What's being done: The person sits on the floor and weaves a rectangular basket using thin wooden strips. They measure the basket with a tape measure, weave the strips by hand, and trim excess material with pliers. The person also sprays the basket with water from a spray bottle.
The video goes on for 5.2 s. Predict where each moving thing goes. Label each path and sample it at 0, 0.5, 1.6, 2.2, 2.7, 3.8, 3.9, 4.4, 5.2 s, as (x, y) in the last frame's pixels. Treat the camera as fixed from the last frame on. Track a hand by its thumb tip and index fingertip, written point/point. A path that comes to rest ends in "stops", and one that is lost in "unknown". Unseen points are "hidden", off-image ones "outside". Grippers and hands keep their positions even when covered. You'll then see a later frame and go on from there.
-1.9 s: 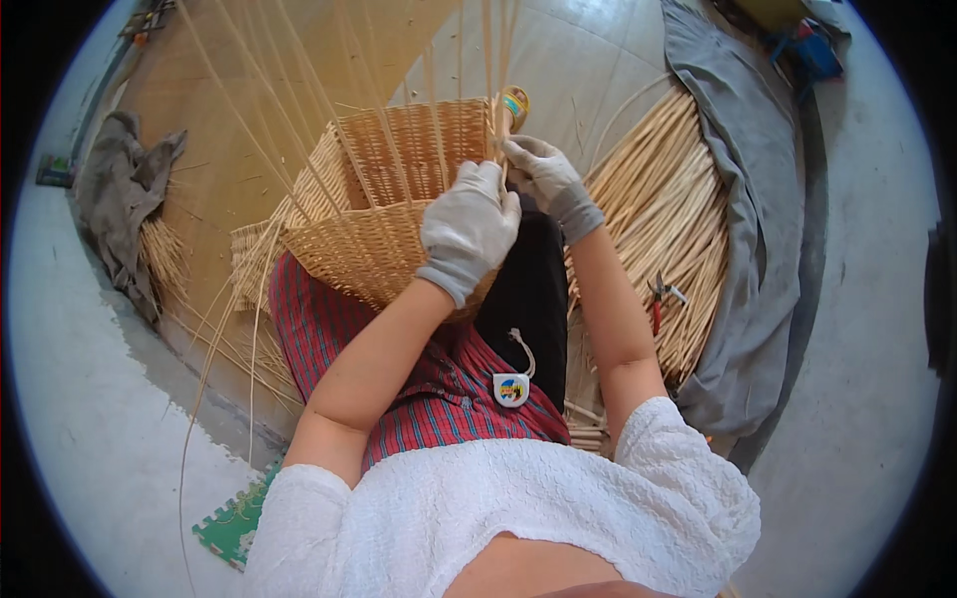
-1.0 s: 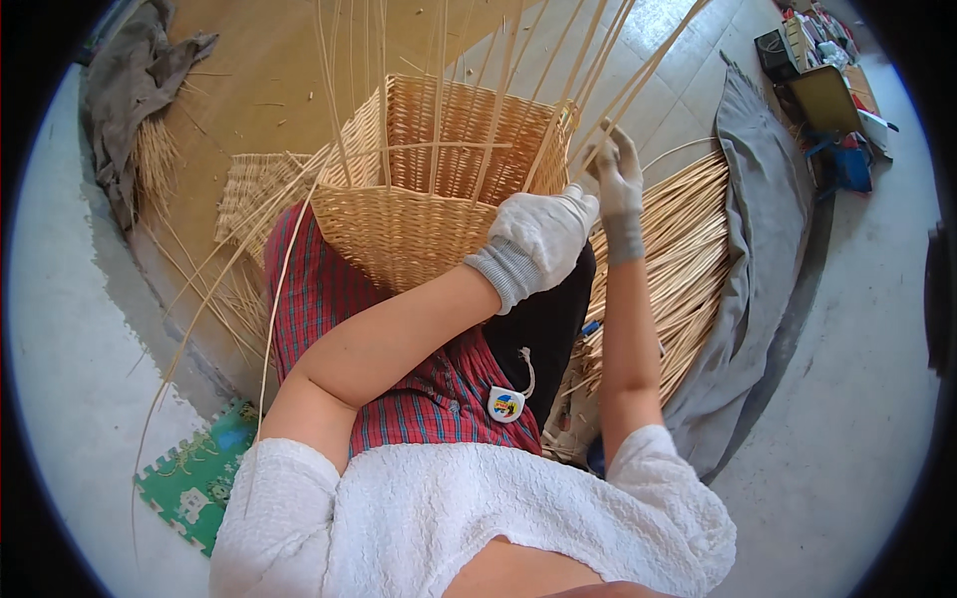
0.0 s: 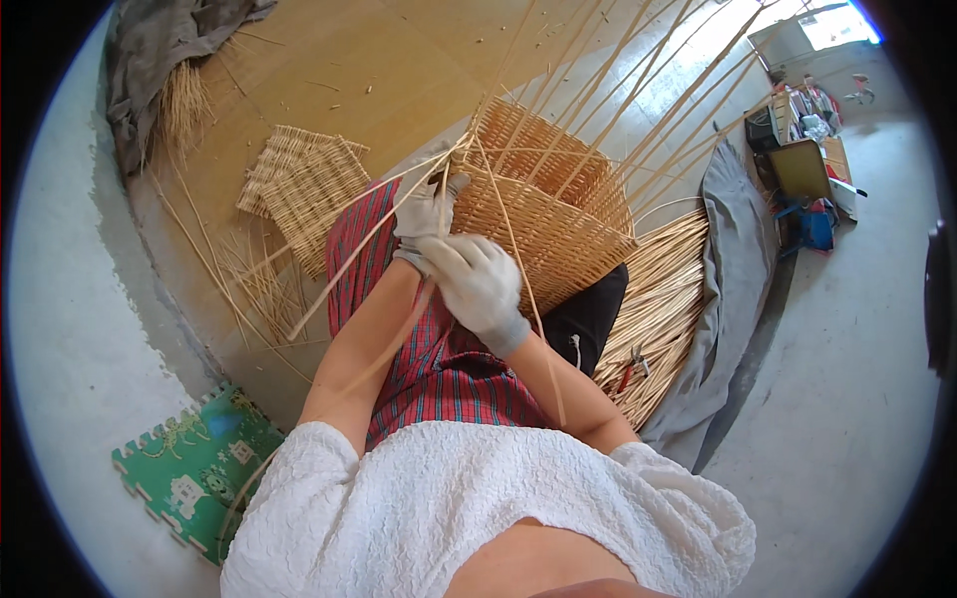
woven wicker basket: (541, 202) (532, 209) (534, 220) (540, 216) (558, 207) (534, 211) (535, 210) (542, 212) (522, 208)
left hand: (463, 179)/(447, 146) (474, 171)/(476, 137) (518, 213)/(540, 181) (552, 227)/(585, 204) (606, 236)/(613, 229) (458, 188)/(443, 175) (457, 179)/(439, 165) (459, 195)/(472, 175) (546, 228)/(578, 198)
right hand: (432, 264)/(429, 247) (597, 223)/(589, 219) (604, 128)/(637, 89) (658, 241)/(669, 225) (622, 227)/(614, 220) (632, 227)/(650, 199) (583, 191)/(594, 162) (568, 199)/(560, 194) (609, 183)/(609, 167)

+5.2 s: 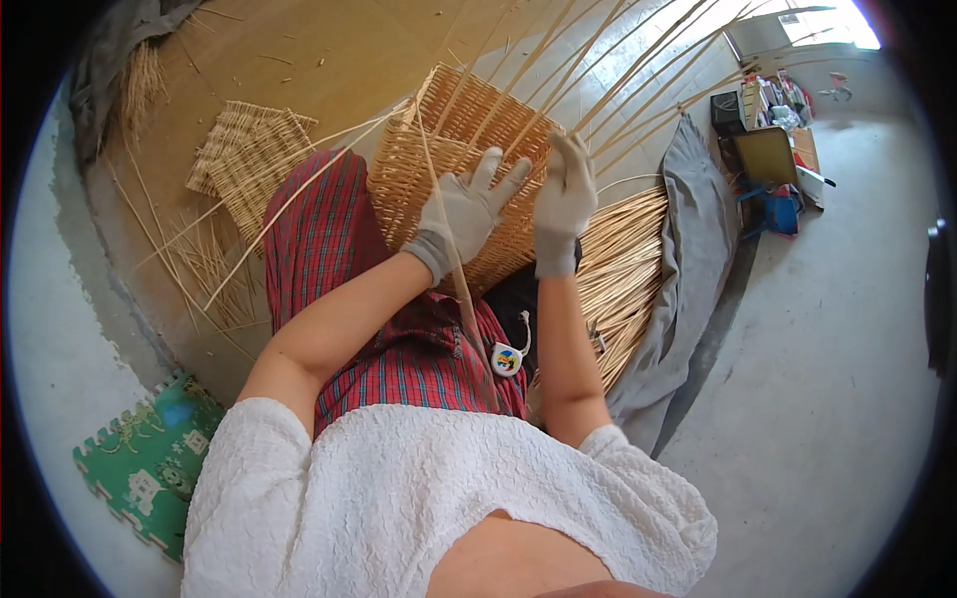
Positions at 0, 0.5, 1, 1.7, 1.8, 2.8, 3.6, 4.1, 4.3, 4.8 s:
woven wicker basket: (467, 176) (480, 165) (477, 149) (469, 174) (470, 176) (474, 172) (471, 154) (457, 166) (466, 171) (484, 154)
left hand: (492, 198)/(526, 167) (405, 138)/(392, 127) (410, 135)/(408, 120) (422, 127)/(412, 122) (422, 126)/(411, 121) (516, 210)/(543, 176) (420, 143)/(417, 117) (462, 141)/(413, 127) (460, 139)/(409, 127) (412, 133)/(413, 111)
right hand: (559, 151)/(560, 134) (418, 235)/(405, 210) (310, 160)/(319, 140) (491, 102)/(496, 90) (488, 76)/(494, 60) (586, 193)/(593, 169) (407, 190)/(407, 169) (528, 125)/(545, 109) (523, 119)/(549, 85) (337, 177)/(335, 154)

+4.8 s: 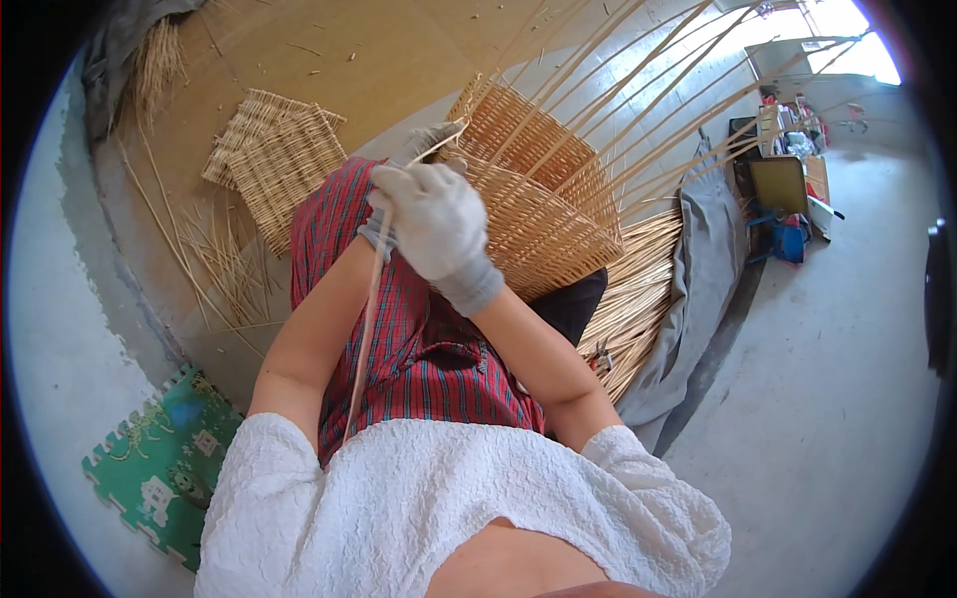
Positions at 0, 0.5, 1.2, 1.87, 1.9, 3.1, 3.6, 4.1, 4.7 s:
woven wicker basket: (531, 187) (521, 191) (505, 194) (507, 178) (505, 179) (507, 174) (508, 166) stops
small white tape measure: (528, 376) (528, 376) (528, 376) (528, 376) (528, 376) (528, 376) (525, 378) (552, 346) (461, 253)
left hand: (454, 153)/(453, 128) (457, 169)/(449, 136) (466, 121)/(466, 108) (477, 80)/(499, 60) (477, 82)/(499, 62) (546, 99)/(569, 80) (525, 351)/(549, 322) (548, 365)/(548, 317) (472, 218)/(472, 229)
right hand: (379, 200)/(378, 176) (407, 242)/(399, 219) (562, 66)/(611, 35) (495, 94)/(529, 69) (497, 95)/(527, 73) (576, 159)/(598, 139) (510, 395)/(518, 370) (541, 362)/(549, 353) (575, 360)/(593, 351)

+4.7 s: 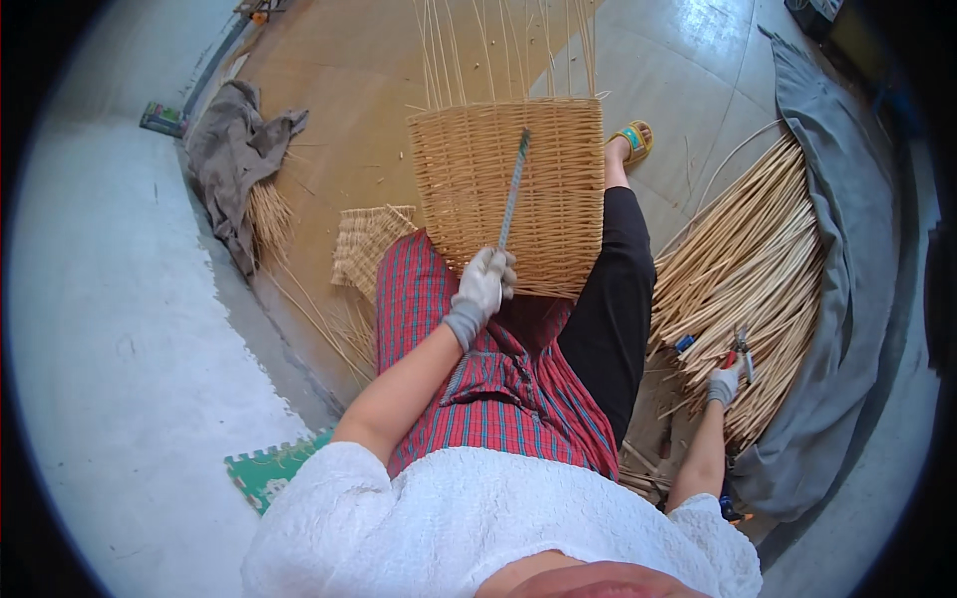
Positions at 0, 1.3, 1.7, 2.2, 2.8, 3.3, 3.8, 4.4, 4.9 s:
woven wicker basket: (511, 194) (520, 182) (528, 179) (519, 175) (514, 184) (517, 190) (502, 228) stops
small white tape measure: (495, 287) (546, 308) (541, 314) (500, 317) (501, 304) (493, 297) hidden hidden hidden
red-handled cutting pliers: (737, 350) (604, 215) (617, 222) (608, 220) (601, 217) (609, 232) (537, 315) (509, 267) (539, 267)
left hand: (501, 252)/(511, 261) (552, 271)/(558, 273) (543, 273)/(554, 280) (501, 277)/(511, 284) (498, 270)/(503, 276) (503, 269)/(509, 270) (516, 320)/(517, 301) (473, 217)/(470, 201) (468, 209)/(471, 196)
right hand: (726, 367)/(746, 351) (581, 218)/(593, 216) (595, 224)/(612, 216) (585, 226)/(603, 215) (583, 219)/(596, 219) (583, 242)/(615, 228) (512, 334)/(541, 307) (493, 291)/(529, 273) (516, 291)/(550, 273)

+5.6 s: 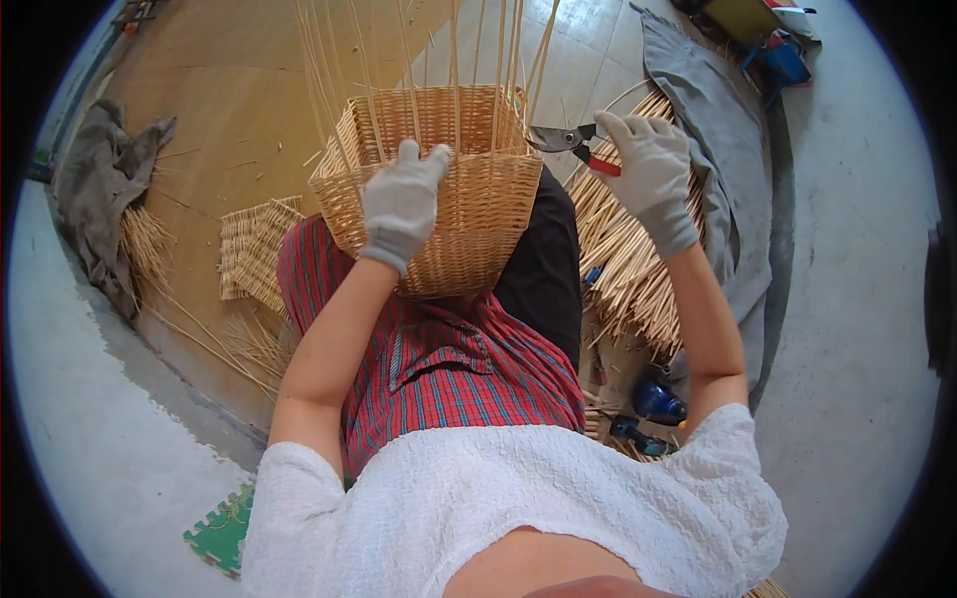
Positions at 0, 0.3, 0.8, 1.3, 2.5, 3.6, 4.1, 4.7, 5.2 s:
woven wicker basket: (429, 187) (428, 187) (431, 186) (428, 186) (366, 200) (427, 192) stops
small white tape measure: hidden hidden hidden hidden (284, 223) (325, 182) hidden hidden hidden
red-handled cutting pliers: (577, 145) (538, 131) (529, 131) (624, 228) (472, 145) (403, 70) (387, 70) (435, 58) (434, 67)
left hand: (434, 177)/(439, 154) (458, 191)/(466, 151) (461, 199)/(475, 152) (486, 239)/(489, 218) (286, 161)/(286, 149) (337, 123)/(337, 119) (342, 120)/(336, 117) (376, 107)/(352, 112) (385, 106)/(356, 106)
right hand: (604, 160)/(606, 114) (583, 107)/(550, 87) (561, 104)/(541, 90) (621, 246)/(636, 237) (451, 153)/(452, 152) (440, 56)/(402, 31) (429, 46)/(390, 37) (470, 34)/(435, 28) (472, 45)/(446, 37)

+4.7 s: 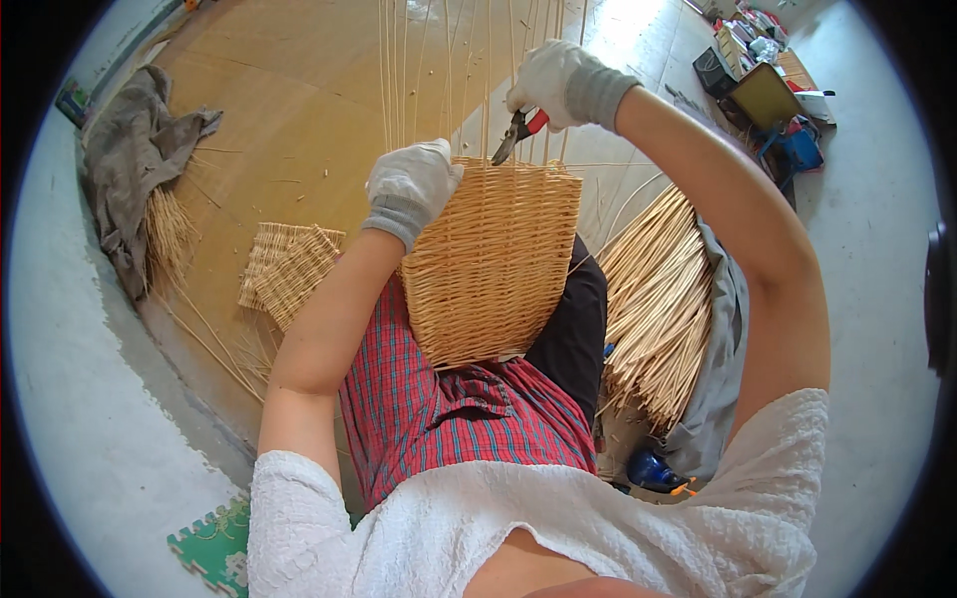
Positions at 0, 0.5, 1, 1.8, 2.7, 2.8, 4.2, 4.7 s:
woven wicker basket: (486, 257) (489, 257) (493, 253) (478, 244) (488, 243) (488, 243) (490, 241) (512, 248)
small white tape measure: hidden hidden (364, 241) hidden (364, 196) (370, 197) (548, 429) (548, 429)
red-handled cutting pliers: (517, 132) (512, 139) (644, 288) (649, 359) (649, 359) (649, 359) (649, 359) (621, 376)
left hand: (459, 166)/(433, 165) (467, 168)/(437, 159) (427, 204)/(422, 170) (588, 273)/(578, 232) (392, 180)/(387, 188) (392, 179)/(385, 189) (383, 213)/(360, 201) (396, 200)/(364, 165)
right hand: (557, 118)/(525, 104) (553, 128)/(530, 114) (631, 302)/(649, 287) (583, 253)/(571, 240) (632, 241)/(646, 243) (631, 237)/(644, 239) (590, 387)/(593, 382) (610, 391)/(613, 390)

